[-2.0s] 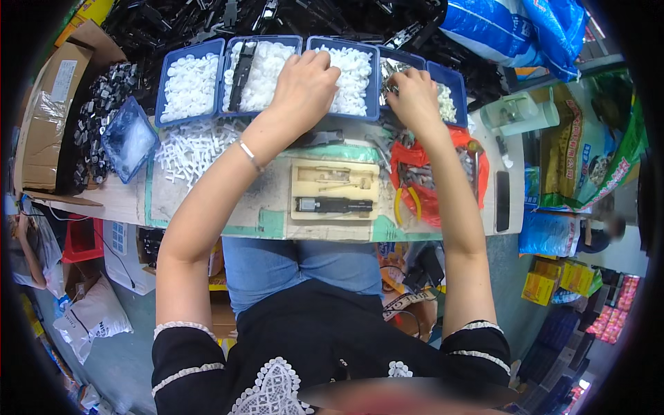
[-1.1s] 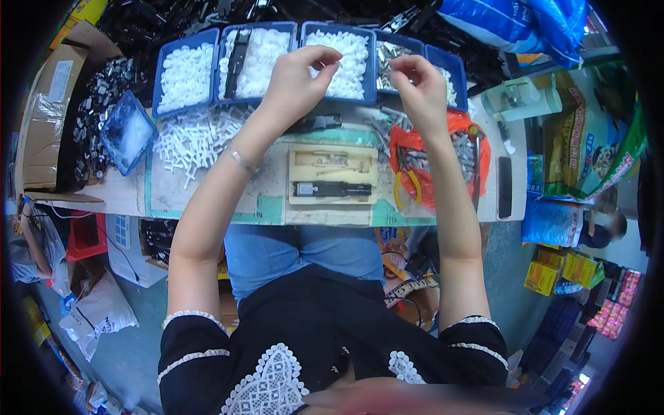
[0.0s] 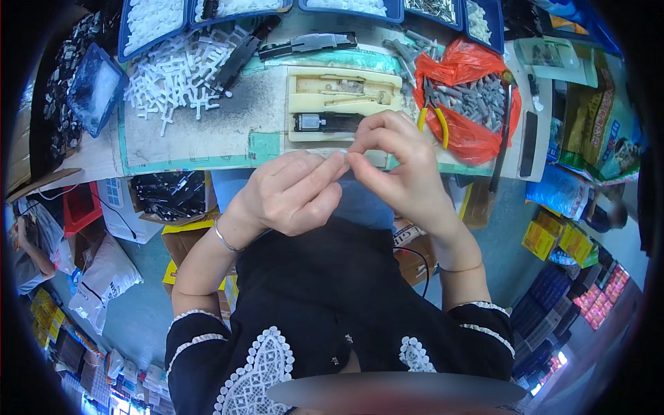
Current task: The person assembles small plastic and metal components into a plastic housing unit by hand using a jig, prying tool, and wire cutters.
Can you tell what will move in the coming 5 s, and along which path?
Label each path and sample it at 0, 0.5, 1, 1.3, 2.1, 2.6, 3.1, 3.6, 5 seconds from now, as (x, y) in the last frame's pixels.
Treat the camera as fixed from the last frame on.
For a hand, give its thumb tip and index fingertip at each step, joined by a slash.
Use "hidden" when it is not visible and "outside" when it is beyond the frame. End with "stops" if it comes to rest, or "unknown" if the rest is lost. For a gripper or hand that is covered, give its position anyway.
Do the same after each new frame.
small white plastic gear: (345, 158) (330, 122) stops
small white plastic gear: hidden hidden hidden hidden (350, 77) (348, 88) (342, 107) (346, 125) (341, 126)
left hand: (331, 180)/(336, 174) (323, 148)/(326, 132) (321, 94)/(314, 85) outside (333, 89)/(332, 81) (328, 101)/(329, 93) (322, 118)/(326, 108) (315, 144)/(326, 129) (228, 58)/(225, 44)
right hand: (356, 160)/(359, 152) (346, 125)/(348, 105) (427, 3)/(431, 0) outside (358, 102)/(363, 115) (358, 112)/(360, 126) (344, 119)/(351, 117) (357, 135)/(358, 128) (430, 2)/(433, 0)

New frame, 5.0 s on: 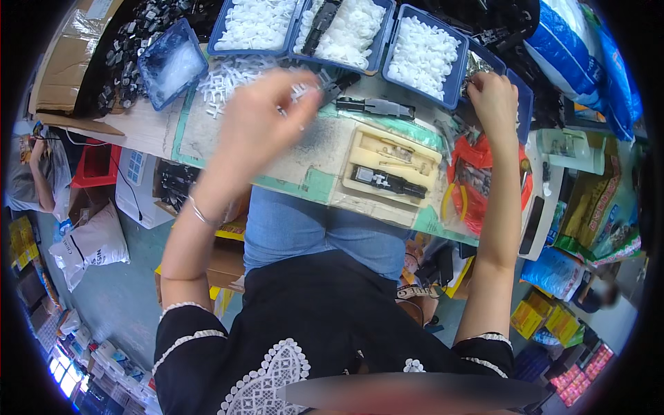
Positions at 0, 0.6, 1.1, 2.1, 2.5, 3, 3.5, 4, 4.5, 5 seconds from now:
small white plastic gear: hidden hidden (307, 34) (402, 183) (397, 198) (391, 207) (390, 181) stops
thin metal pin: hidden hidden (482, 87) (410, 180) (406, 200) (395, 209) hidden hidden hidden hidden
left hand: (312, 97)/(311, 83) (259, 24)/(254, 22) (299, 31)/(302, 30) (390, 182)/(392, 176) (391, 209)/(389, 199) (385, 212)/(393, 184) (366, 201)/(377, 184) (372, 210)/(384, 195) (371, 216)/(385, 192) (277, 133)/(262, 112)
right hand: (474, 85)/(476, 84) (485, 83)/(484, 76) (486, 87)/(490, 86) (413, 181)/(421, 175) (408, 209)/(415, 198) (401, 217)/(407, 210) (400, 190)/(404, 188) (404, 192)/(407, 181) (398, 190)/(401, 183) (453, 136)/(456, 129)

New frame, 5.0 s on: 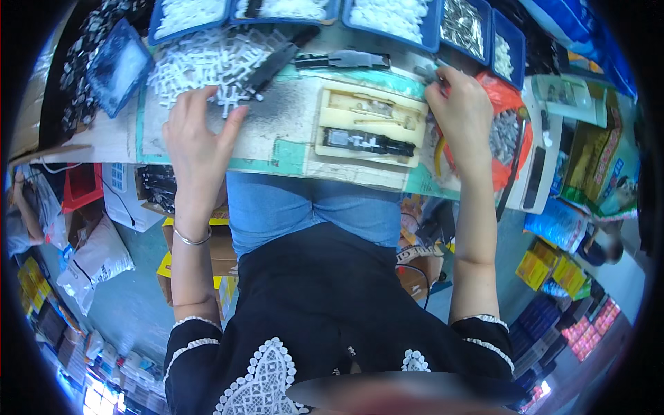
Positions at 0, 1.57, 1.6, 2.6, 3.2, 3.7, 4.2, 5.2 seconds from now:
black plastic housing cover: (278, 60) (278, 60) (278, 60) (278, 60) (278, 60) (278, 60) (287, 53) (377, 139)
small hammer: (519, 147) (519, 147) (519, 147) (519, 147) (519, 147) (519, 147) (519, 147) (532, 148)
white plastic cross piece: (226, 102) hidden hidden (327, 131) (366, 143) (358, 140) (351, 138) hidden
gray plastic slider: (427, 74) (389, 92) (391, 91) (354, 136) (384, 144) (383, 143) (383, 143) hidden
left hand: (238, 108)/(217, 89) (125, 76)/(125, 71) (122, 77)/(121, 71) (313, 139)/(316, 118) (352, 164)/(363, 148) (356, 157)/(365, 141) (272, 72)/(270, 53) (362, 152)/(372, 139)
right hand: (440, 86)/(443, 77) (387, 112)/(390, 84) (391, 110)/(395, 81) (365, 166)/(371, 128) (402, 168)/(408, 151) (398, 162)/(404, 144) (446, 138)/(453, 124) (537, 135)/(540, 129)

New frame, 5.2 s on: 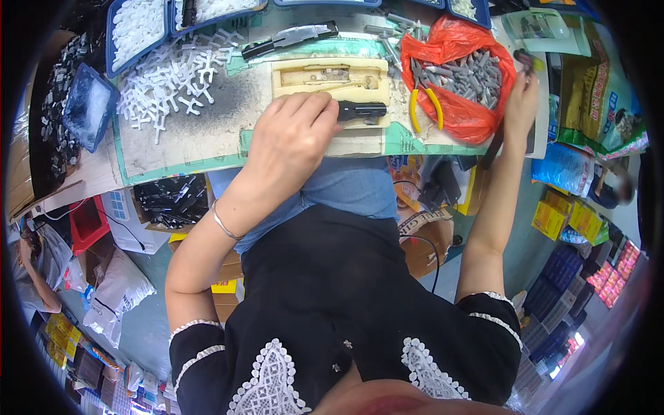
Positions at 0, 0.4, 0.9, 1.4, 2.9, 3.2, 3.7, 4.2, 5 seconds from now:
black plastic housing base: (344, 112) (344, 112) (344, 112) (344, 112) (344, 112) (348, 112) (309, 127) (336, 121) (298, 173)
black plastic housing cover: (344, 109) (343, 108) (343, 108) (343, 108) (343, 108) (347, 109) (307, 124) (335, 117) (301, 167)
small hammer: (517, 88) (413, 105) (388, 125) (413, 113) (502, 70) (503, 103) stops
yellow-handled wire cutters: (424, 99) (424, 99) (424, 99) (424, 99) (424, 99) (424, 99) (436, 95) (381, 149) (442, 92)
left hand: (327, 125)/(333, 109) (329, 116)/(325, 113) (329, 118)/(322, 115) (331, 125)/(331, 106) (332, 159)/(344, 144) (334, 126)/(339, 97) (314, 89)/(332, 75) (342, 128)/(336, 105) (304, 115)/(331, 120)
right hand: (519, 73)/(521, 68) (414, 123)/(416, 102) (391, 134)/(387, 104) (417, 122)/(418, 107) (496, 71)/(506, 64) (485, 92)/(487, 89) (449, 115)/(437, 116) (372, 188)/(393, 185) (422, 127)/(420, 127)

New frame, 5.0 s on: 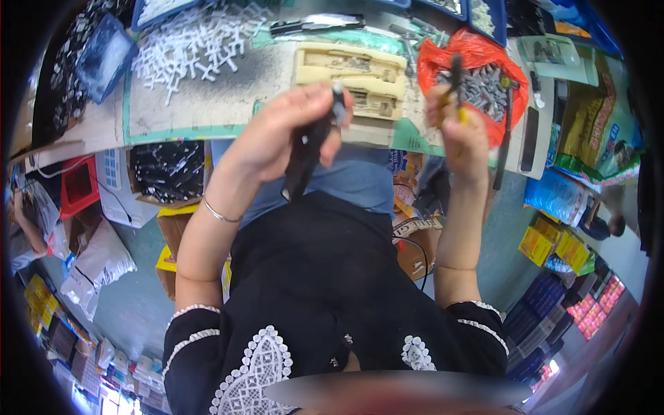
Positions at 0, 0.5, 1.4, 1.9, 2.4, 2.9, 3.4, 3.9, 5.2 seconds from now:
black plastic housing base: (309, 145) (319, 123) hidden hidden hidden hidden hidden hidden hidden
black plastic housing cover: (309, 145) (319, 123) hidden hidden hidden hidden hidden hidden hidden
yellow-handled wire cutters: (455, 91) (438, 100) stops
black plastic housing base: hidden hidden hidden outside outside (336, 90) (312, 93) stops
handful of black and silver caps: hidden hidden hidden hidden hidden hidden hidden (78, 93) (117, 111)
left hand: (326, 88)/(349, 99) (290, 52)/(308, 66) (217, 221)/(216, 224) (207, 182)/(201, 185) outside (328, 86)/(330, 75) (69, 86)/(60, 88) (81, 79)/(71, 87) (125, 99)/(111, 102)
right hand: (433, 121)/(430, 123) (350, 176)/(361, 139) outside outside outside (363, 113)/(366, 103) (362, 106)/(370, 104) (370, 104)/(374, 101) (194, 126)/(182, 101)

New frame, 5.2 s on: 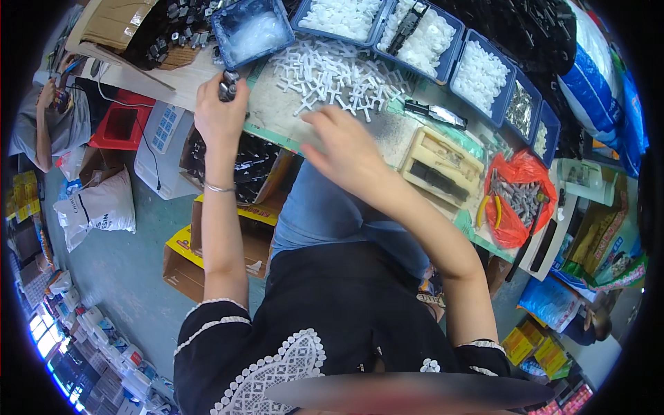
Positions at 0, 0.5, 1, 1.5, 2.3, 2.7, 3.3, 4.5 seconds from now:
handful of black and silver caps: (227, 87) (303, 103) (362, 93) stops
black and silver cap: hidden hidden hidden (225, 80) (409, 112) (436, 141) (424, 171) (419, 169)
left hand: (242, 82)/(224, 74) (310, 87)/(304, 83) (269, 79)/(241, 57) (240, 79)/(222, 70) (390, 120)/(397, 103) (398, 129)/(403, 114) (408, 174)/(420, 165) (479, 95)/(479, 95)
right hand: (310, 148)/(311, 121) (314, 127)/(317, 103) (382, 110)/(384, 88) (386, 126)/(389, 107) (408, 121)/(415, 103) (440, 148)/(441, 135) (431, 169)/(435, 144) (512, 107)/(513, 105)

